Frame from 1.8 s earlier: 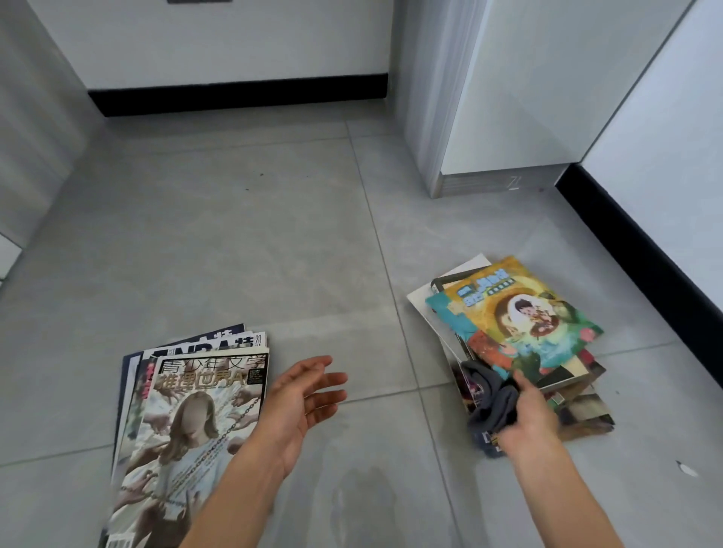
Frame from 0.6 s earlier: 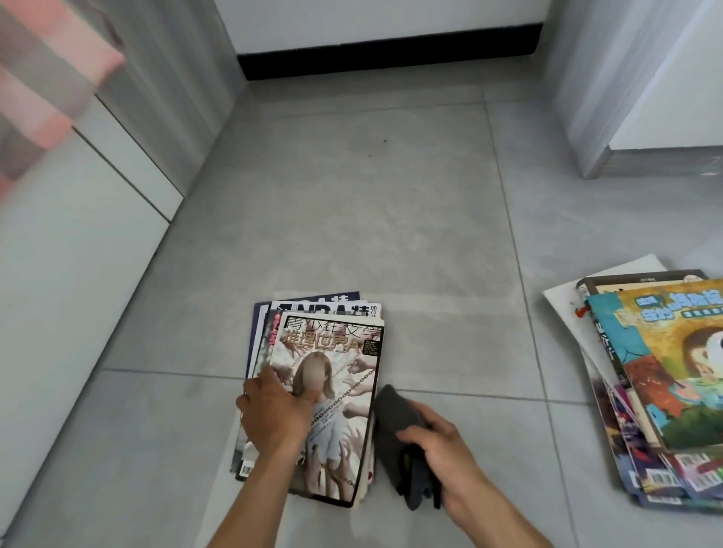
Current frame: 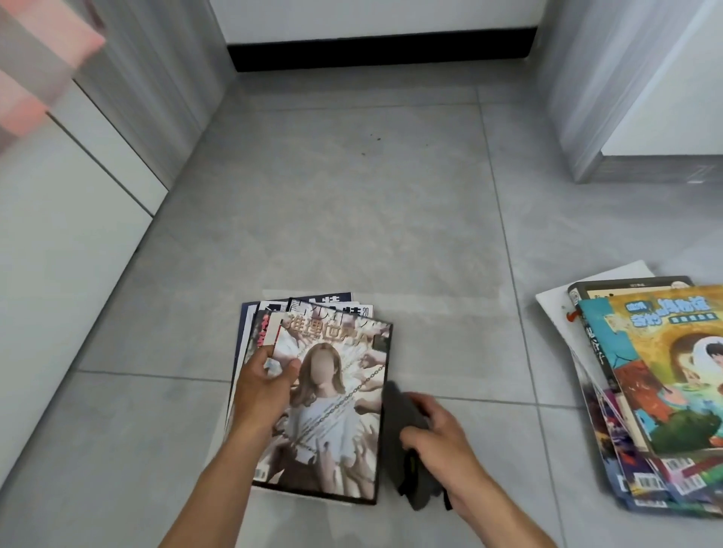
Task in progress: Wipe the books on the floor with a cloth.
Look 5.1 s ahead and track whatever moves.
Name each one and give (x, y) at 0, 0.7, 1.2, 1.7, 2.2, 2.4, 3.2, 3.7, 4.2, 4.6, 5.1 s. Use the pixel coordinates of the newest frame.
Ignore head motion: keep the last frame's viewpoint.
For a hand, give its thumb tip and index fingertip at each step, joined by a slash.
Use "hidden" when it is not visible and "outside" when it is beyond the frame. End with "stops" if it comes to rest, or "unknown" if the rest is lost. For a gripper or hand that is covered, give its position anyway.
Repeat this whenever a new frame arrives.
dark gray cloth: (407, 446) (482, 415) (461, 402) (442, 372) (462, 358) (496, 345) (474, 357) (453, 366) (489, 382) (444, 390) (450, 399)
magazine with chained woman cover: (324, 401) (493, 416) (491, 416) (486, 415) (484, 415) (486, 416) (489, 415) stops
left hand: (303, 356)/(295, 358) (444, 400)/(430, 395) (437, 400)/(425, 395) (432, 407)/(422, 395) (435, 403)/(422, 398) (434, 404)/(421, 399) (438, 402)/(423, 397) (437, 402)/(423, 395) (433, 402)/(423, 396) (422, 403)/(424, 397) (421, 402)/(424, 396)
right hand: (417, 435)/(407, 396) (466, 456)/(466, 418) (465, 444)/(452, 400) (447, 404)/(435, 363) (473, 377)/(462, 344) (478, 372)/(481, 336) (482, 376)/(476, 344) (460, 386)/(447, 357) (493, 399)/(486, 372) (456, 412)/(443, 382) (456, 421)/(440, 390)

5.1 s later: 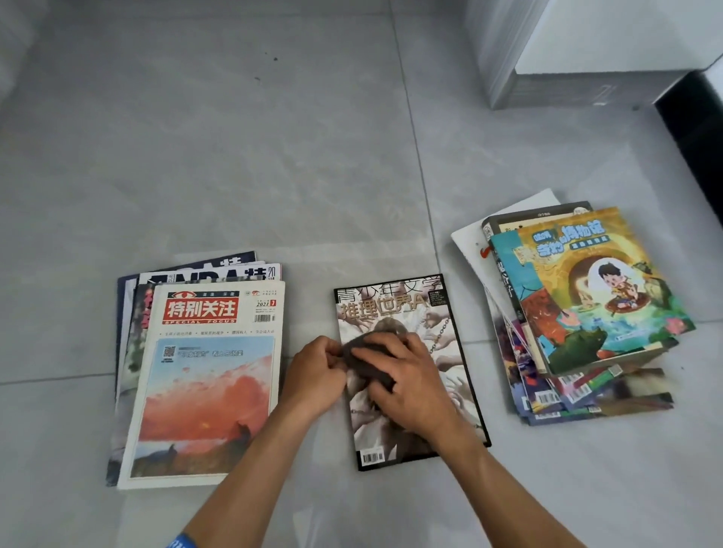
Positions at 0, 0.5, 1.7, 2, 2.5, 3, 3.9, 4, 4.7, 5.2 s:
dark gray cloth: (367, 355) (392, 383) (385, 424) (361, 305) (404, 378) (453, 423) (449, 400) (422, 372) (404, 292) (414, 313)
magazine with chained woman cover: (404, 368) (405, 368) (409, 367) (408, 368) (407, 369) (409, 367) (407, 372) (413, 369) (379, 348) (394, 370)
left hand: (340, 361)/(343, 355) (342, 361)/(345, 356) (351, 359)/(334, 327) (353, 360)/(334, 341) (351, 359)/(336, 351) (349, 359)/(337, 355) (365, 379)/(354, 356) (376, 388)/(360, 353) (373, 331)/(375, 315) (375, 351)/(384, 341)
right hand: (374, 376)/(357, 347) (405, 397)/(394, 365) (377, 447)/(358, 414) (360, 318)/(348, 295) (403, 379)/(387, 353) (454, 444)/(439, 416) (436, 430)/(437, 390) (419, 397)/(415, 357) (418, 314)/(408, 273) (433, 331)/(405, 296)

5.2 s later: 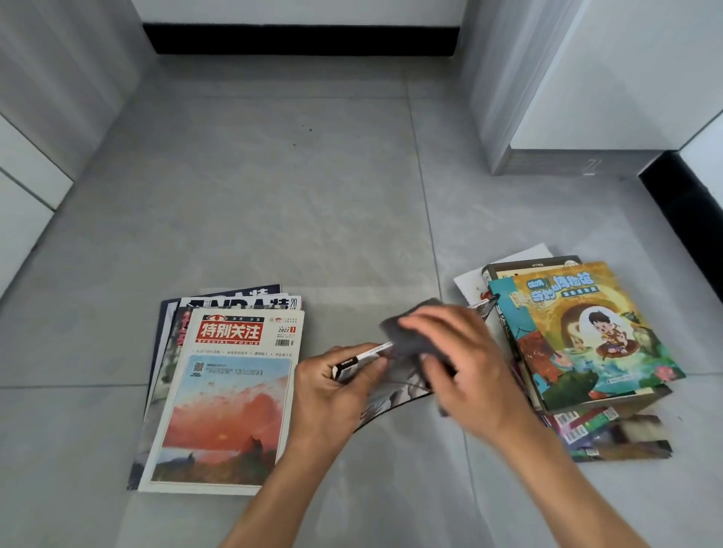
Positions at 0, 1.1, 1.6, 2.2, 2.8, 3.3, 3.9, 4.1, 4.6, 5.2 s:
dark gray cloth: (415, 336) (465, 392) (501, 430) (473, 378) (408, 372) (402, 345) (414, 333) (347, 333) (343, 326) (352, 363)
magazine with chained woman cover: (395, 382) (433, 323) (419, 369) (395, 387) (387, 395) (393, 391) stops
left hand: (381, 365)/(388, 356) (437, 396)/(464, 364) (401, 365)/(376, 339) (363, 398)/(361, 388) (347, 392)/(342, 386) (350, 391)/(342, 385) (354, 391)/(344, 387) (355, 390)/(345, 388) (354, 388)/(346, 386) (345, 392)/(343, 393)
right hand: (430, 352)/(408, 320) (450, 319)/(423, 326) (445, 377)/(434, 360) (475, 363)/(467, 344) (408, 398)/(413, 371) (404, 356)/(409, 331) (400, 348)/(419, 322) (351, 351)/(355, 320) (347, 348)/(347, 317) (366, 381)/(357, 351)

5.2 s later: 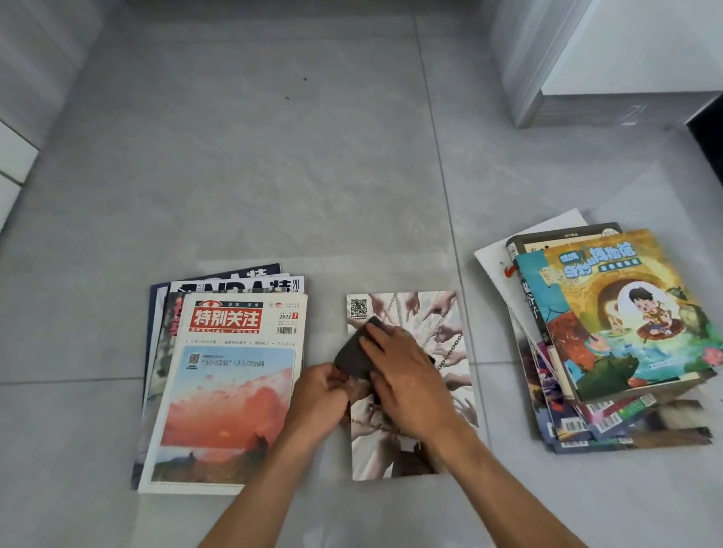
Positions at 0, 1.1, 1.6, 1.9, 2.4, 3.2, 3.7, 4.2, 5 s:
dark gray cloth: (363, 350) (447, 383) (450, 376) (473, 397) (462, 418) (419, 365) (526, 274) (544, 306) (483, 288)
magazine with chained woman cover: (409, 382) (407, 379) (409, 390) (394, 391) (372, 362) (461, 271) (455, 296) (435, 399) (413, 393)
left hand: (356, 381)/(354, 383) (355, 380)/(353, 384) (391, 381)/(380, 368) (369, 389)/(363, 364) (342, 358)/(334, 332) (394, 349)/(411, 297) (464, 386)/(448, 299) (409, 383)/(398, 358) (395, 366)/(394, 380)
right hand: (378, 369)/(368, 337) (455, 401)/(455, 368) (442, 396)/(462, 350) (465, 381)/(478, 340) (448, 404)/(446, 365) (446, 289)/(448, 256) (469, 309)/(500, 272) (484, 361)/(495, 312) (505, 311)/(480, 260)

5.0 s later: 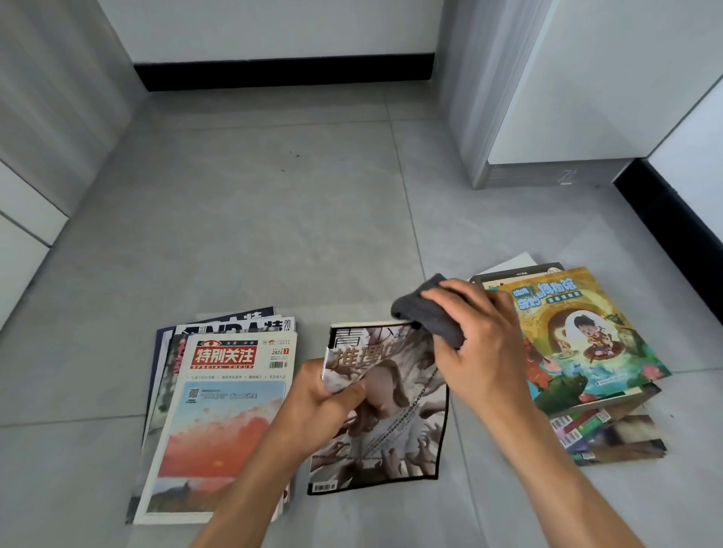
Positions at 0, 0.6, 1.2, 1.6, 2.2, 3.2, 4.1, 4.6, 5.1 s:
dark gray cloth: (430, 311) (456, 315) (444, 345) (422, 327) (456, 300) (361, 379) (484, 392) (554, 425) (407, 472)
magazine with chained woman cover: (382, 403) (382, 386) (369, 407) (360, 394) (349, 329) (333, 324) (397, 314) (544, 329) (544, 328)
left hand: (367, 380)/(366, 393) (361, 369)/(332, 360) (336, 368)/(319, 358) (323, 364)/(311, 356) (349, 345)/(345, 331) (337, 342)/(367, 347) (394, 365)/(400, 358) (387, 395)/(399, 371) (248, 394)/(235, 379)
right hand: (447, 327)/(428, 290) (440, 318)/(439, 284) (414, 362)/(414, 316) (413, 347)/(405, 311) (440, 300)/(449, 279) (376, 419)/(356, 360) (460, 370)/(468, 362) (563, 394)/(550, 393) (390, 458)/(385, 455)

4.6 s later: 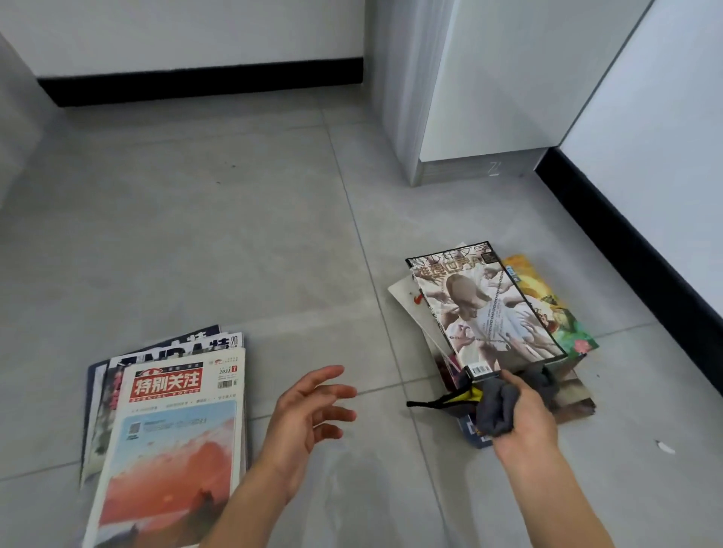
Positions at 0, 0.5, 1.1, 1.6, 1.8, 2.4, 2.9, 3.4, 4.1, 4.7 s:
dark gray cloth: (497, 401) (363, 471) (307, 461) (303, 452) (327, 439) (340, 393) (319, 408) (320, 396) (361, 352) (302, 368)
white magazine with red cloud cover: (168, 455) (168, 455) (167, 453) (174, 448) (206, 444) (320, 426) (326, 422) (332, 414) stops
left hand: (335, 398)/(345, 373) (194, 421)/(177, 407) (179, 439)/(106, 436) (155, 438)/(118, 438) (174, 423)/(164, 411) (278, 421)/(285, 403) (284, 422)/(295, 396) (295, 416)/(280, 377) (303, 423)/(283, 387) (295, 428)/(284, 433)
right hand: (501, 371)/(492, 372) (345, 460)/(340, 458) (307, 448)/(294, 442) (319, 484)/(311, 429) (340, 441)/(333, 411) (342, 443)/(341, 417) (314, 442)/(322, 436) (317, 416)/(314, 388) (334, 364)/(342, 340) (292, 389)/(288, 367)

